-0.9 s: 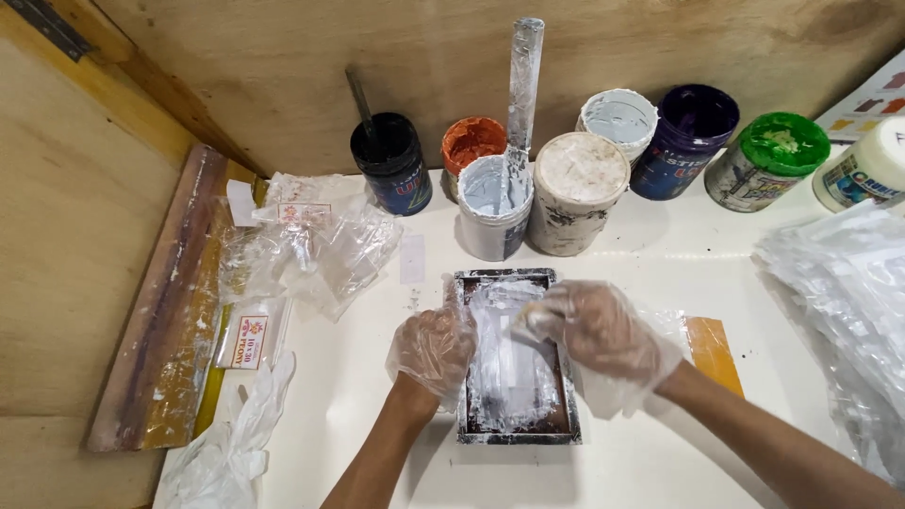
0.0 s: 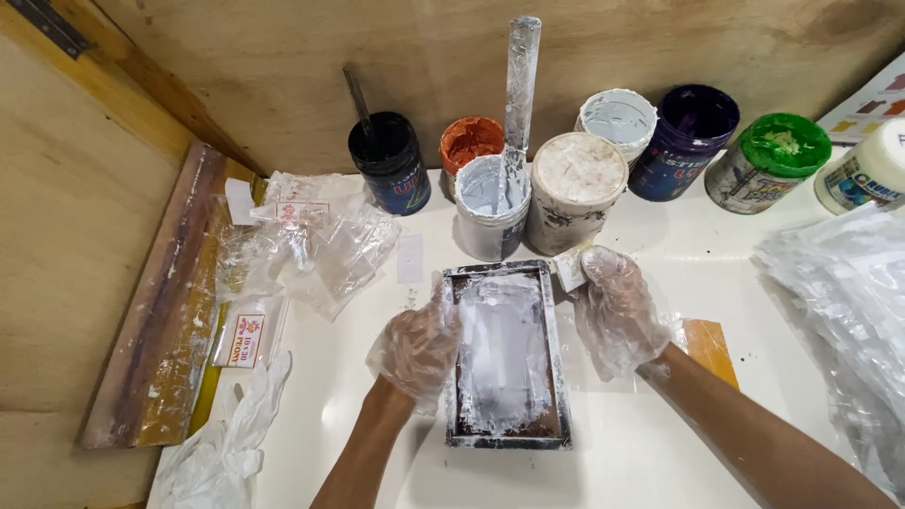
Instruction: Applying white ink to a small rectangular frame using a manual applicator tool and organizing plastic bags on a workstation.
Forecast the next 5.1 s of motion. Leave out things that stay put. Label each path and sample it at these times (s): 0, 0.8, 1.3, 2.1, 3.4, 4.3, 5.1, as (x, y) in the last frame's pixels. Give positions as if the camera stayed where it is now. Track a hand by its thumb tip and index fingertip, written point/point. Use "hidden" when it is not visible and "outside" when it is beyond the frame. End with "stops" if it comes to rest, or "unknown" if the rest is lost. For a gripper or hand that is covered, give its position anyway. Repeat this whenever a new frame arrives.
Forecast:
small rectangular screen printing frame: (505, 355) (381, 298) (384, 302) (384, 302) (577, 356) stops
small ink-stained squeegee: (571, 269) (605, 260) (644, 228) (506, 376) (633, 264) (599, 283) (592, 282)
left hand: (405, 284)/(385, 265) (332, 276)/(325, 298) (337, 276)/(324, 302) (339, 280)/(323, 307) (503, 282)/(531, 285) (491, 285)/(522, 285) (468, 290)/(496, 288)
right hand: (586, 261)/(582, 273) (613, 242)/(594, 262) (645, 214)/(635, 233) (521, 324)/(533, 345) (637, 269)/(628, 275) (608, 266)/(603, 280) (600, 265)/(598, 279)

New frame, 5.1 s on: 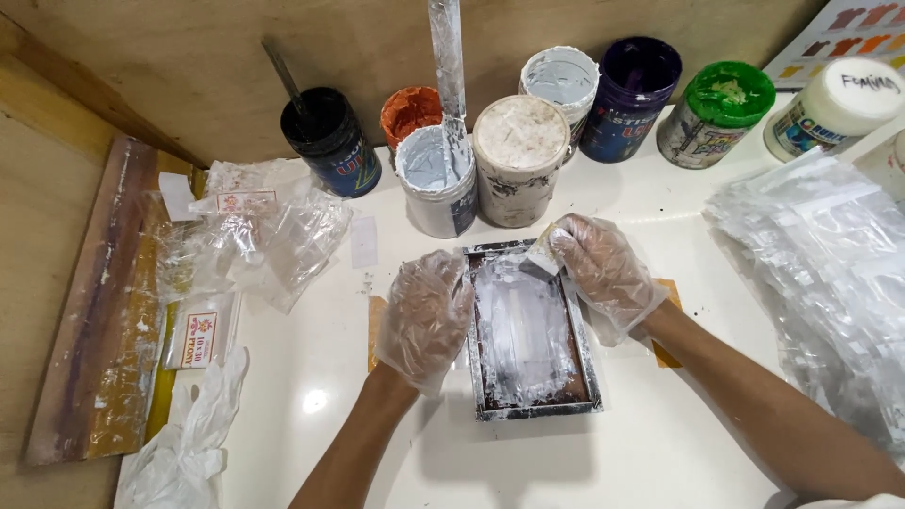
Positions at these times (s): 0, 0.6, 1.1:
small ink-stained squeegee: (546, 252) (536, 257) (521, 263)
right hand: (551, 234)/(551, 248) (534, 249)/(544, 248) (521, 268)/(523, 258)

